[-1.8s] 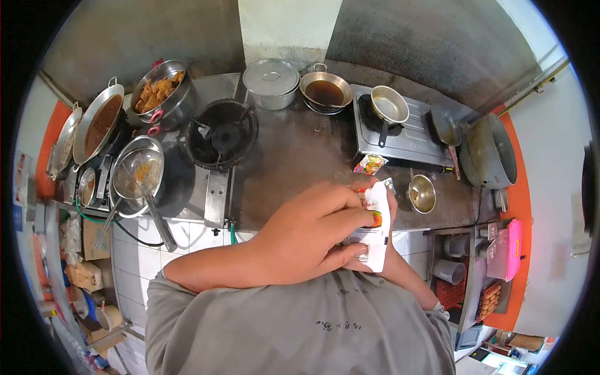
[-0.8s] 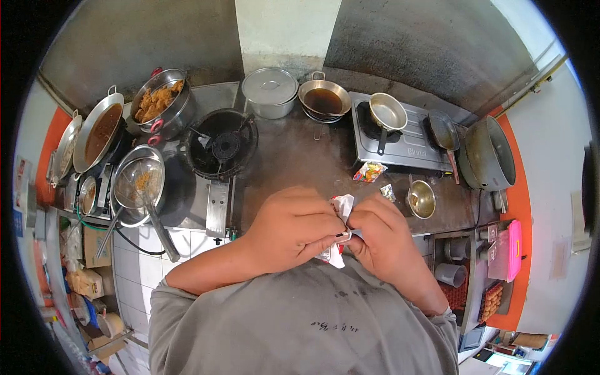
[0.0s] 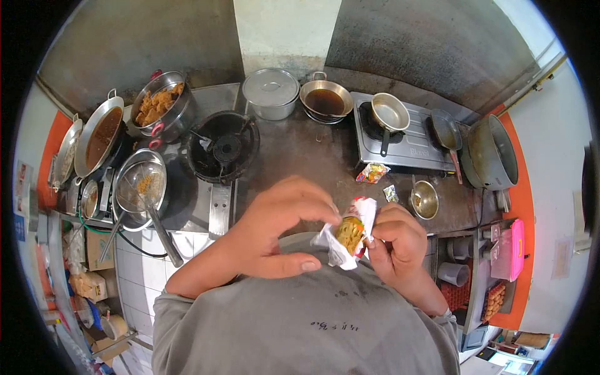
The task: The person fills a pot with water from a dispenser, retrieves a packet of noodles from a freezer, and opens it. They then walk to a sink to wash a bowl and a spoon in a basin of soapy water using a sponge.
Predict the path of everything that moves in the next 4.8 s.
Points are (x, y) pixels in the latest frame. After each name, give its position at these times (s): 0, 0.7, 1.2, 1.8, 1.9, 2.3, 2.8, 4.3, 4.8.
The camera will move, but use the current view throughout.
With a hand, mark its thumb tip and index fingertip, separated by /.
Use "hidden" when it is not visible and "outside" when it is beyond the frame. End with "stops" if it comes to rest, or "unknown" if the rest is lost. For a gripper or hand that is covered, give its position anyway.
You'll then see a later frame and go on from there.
colorful instant noodle packet: (349, 234) (341, 246) (344, 258) (324, 278) (324, 276) (328, 269) (330, 270) (341, 259) (330, 212)
silver seasoning sachet: hidden hidden hidden hidden hidden hidden hidden (365, 274) (340, 209)
left hand: (328, 247)/(329, 223) (318, 243)/(333, 233) (310, 238)/(299, 233) (296, 296)/(347, 247) (299, 293)/(348, 247) (315, 291)/(353, 243) (316, 286)/(343, 240) (334, 274)/(358, 230) (351, 230)/(342, 197)
right hand: (364, 238)/(374, 235) (351, 257)/(353, 247) (375, 256)/(368, 246) (356, 281)/(355, 267) (355, 277)/(354, 266) (356, 278)/(349, 265) (353, 275)/(350, 267) (375, 264)/(370, 253) (373, 236)/(377, 225)

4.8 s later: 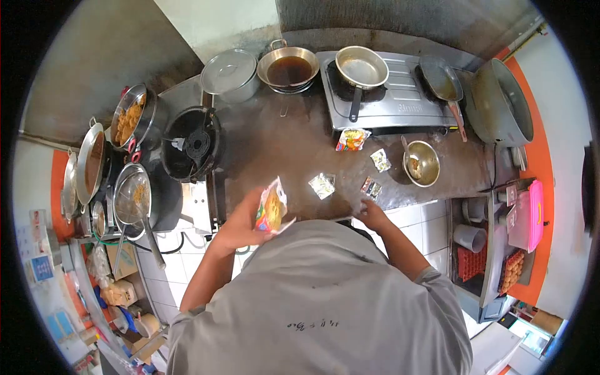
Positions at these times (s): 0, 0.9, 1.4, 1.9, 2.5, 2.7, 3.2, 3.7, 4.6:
colorful instant noodle packet: (272, 208) (354, 140) stops
silver seasoning sachet: (381, 160) (381, 160) (381, 160) (381, 160) (381, 160) (381, 160) (326, 204) (296, 204) (296, 204)
dark sauce and oil sachet: (371, 188) (371, 188) (371, 188) (371, 188) (372, 189) (372, 190) (360, 190) (324, 183) (321, 190)
silver seasoning sachet: (321, 187) (321, 187) (322, 184) (324, 181) (314, 197) (316, 195) (319, 195) (293, 200) (293, 200)
left hand: (278, 236)/(278, 191) (368, 145)/(341, 139) (356, 166)/(327, 152) (328, 183)/(314, 171) (310, 196)/(303, 194) (324, 194)/(305, 189) (321, 202)/(307, 193) (294, 207)/(277, 207) (300, 332)/(292, 330)
right hand: (354, 215)/(361, 201) (439, 242)/(442, 235) (397, 189)/(396, 183) (379, 167)/(376, 162) (363, 186)/(360, 170) (379, 190)/(376, 174) (371, 185)/(367, 179) (336, 183)/(332, 171) outside

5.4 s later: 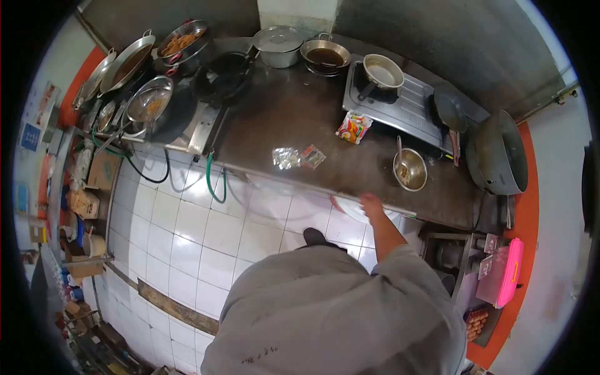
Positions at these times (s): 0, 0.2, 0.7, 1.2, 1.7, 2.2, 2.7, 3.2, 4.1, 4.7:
small steel mixing bowl: (410, 170) (410, 170) (388, 184) (185, 256) (116, 353) outside outside (99, 371) outside outside
large metal spoon: (402, 170) (402, 170) (385, 186) (185, 259) (117, 355) outside outside (99, 373) hidden outside
right hand: (358, 198)/(359, 196) (405, 185)/(401, 189) (392, 215)/(393, 201) (195, 261)/(193, 255) (111, 346)/(112, 345) (103, 353)/(102, 351) (96, 318)/(96, 313) (84, 334)/(84, 334) unknown

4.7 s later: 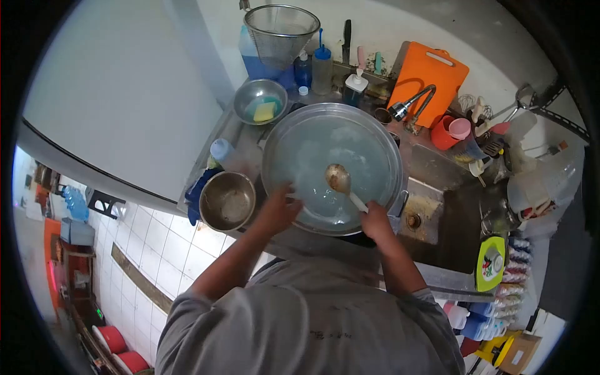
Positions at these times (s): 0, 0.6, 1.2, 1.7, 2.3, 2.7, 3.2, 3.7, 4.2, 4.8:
large metal spoon: (339, 180) (342, 180) (340, 171) (340, 170) (325, 175) (314, 182) (308, 158) (328, 177) (341, 178) (315, 169)
yellow-green sponge: (264, 112) (264, 112) (264, 112) (264, 112) (264, 112) (259, 109) (315, 138) (334, 169) (356, 171) (341, 164)
left hand: (300, 201)/(291, 184) (337, 186)/(335, 173) (342, 179)/(335, 161) (320, 164)/(316, 159) (314, 197)/(312, 193) (307, 198)/(311, 193) (302, 191)/(301, 186) (321, 193)/(319, 190) (320, 197)/(319, 192) (299, 191)/(301, 187)
right hand: (361, 213)/(365, 210) (363, 212)/(366, 209) (355, 210)/(358, 207) (352, 209)/(355, 206) (330, 186)/(335, 182) (248, 115)/(261, 102) (309, 144)/(308, 125) (339, 166)/(342, 168) (360, 175)/(361, 167) (347, 159)/(345, 151)

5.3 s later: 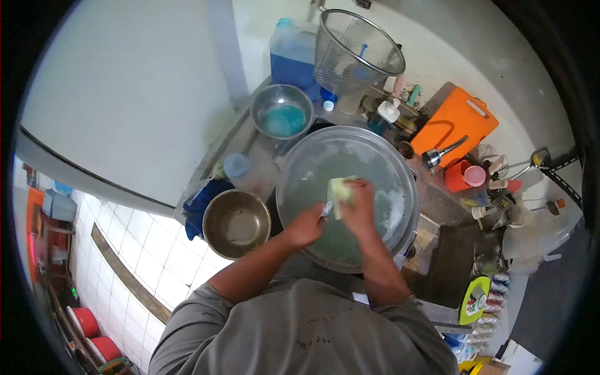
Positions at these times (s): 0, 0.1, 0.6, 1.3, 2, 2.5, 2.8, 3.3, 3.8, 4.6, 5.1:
large metal spoon: (329, 203) (330, 207) (351, 212) (343, 215) (364, 207) (357, 213) (358, 213) (359, 213) (356, 205) (377, 204) (369, 206)
yellow-green sponge: (341, 194) (336, 192) (369, 197) (348, 199) (378, 189) (356, 200) (357, 206) (365, 198) (360, 196) (403, 208) (384, 196)
left hand: (325, 218)/(323, 212) (331, 223)/(330, 218) (338, 230)/(335, 225) (340, 230)/(336, 227) (348, 226)/(346, 225) (352, 226)/(352, 225) (347, 219)/(339, 219) (354, 219)/(351, 216) (353, 216)/(347, 213) (360, 216)/(357, 211) (362, 217)/(361, 213)
right hand: (350, 194)/(351, 184) (342, 199)/(345, 188) (373, 207)/(379, 193) (350, 209)/(357, 195) (373, 200)/(380, 191) (365, 210)/(369, 198) (360, 214)/(369, 206) (365, 205)/(369, 194) (363, 201)/(366, 192) (406, 209)/(408, 200) (381, 207)/(387, 197)

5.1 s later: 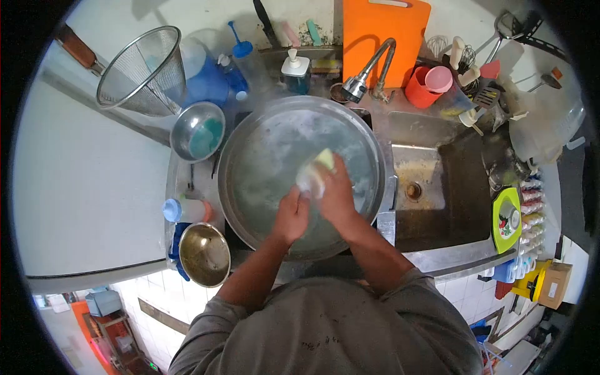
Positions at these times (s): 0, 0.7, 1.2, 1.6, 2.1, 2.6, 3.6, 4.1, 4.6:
large metal spoon: (310, 181) (310, 176) (302, 172) (309, 179) (306, 178) (312, 170) (317, 180) (297, 177) (310, 179)
yellow-green sponge: (324, 160) (310, 181) (331, 169) (336, 173) (321, 169) (303, 187) (331, 180) (334, 180) (317, 188)
left hand: (306, 196)/(306, 192) (300, 194)/(306, 188) (298, 187)/(303, 189) (302, 182)/(308, 181) (307, 186)/(309, 180) (305, 194)/(311, 187) (305, 203)/(312, 186) (302, 196)/(304, 195) (311, 210)/(314, 211)
right hand: (316, 178)/(317, 164) (310, 191)/(302, 175) (327, 175)/(327, 161) (322, 182)/(324, 167) (323, 182)/(330, 159) (311, 186)/(308, 180) (338, 185)/(333, 169) (332, 192)/(330, 172) (317, 194)/(316, 190)

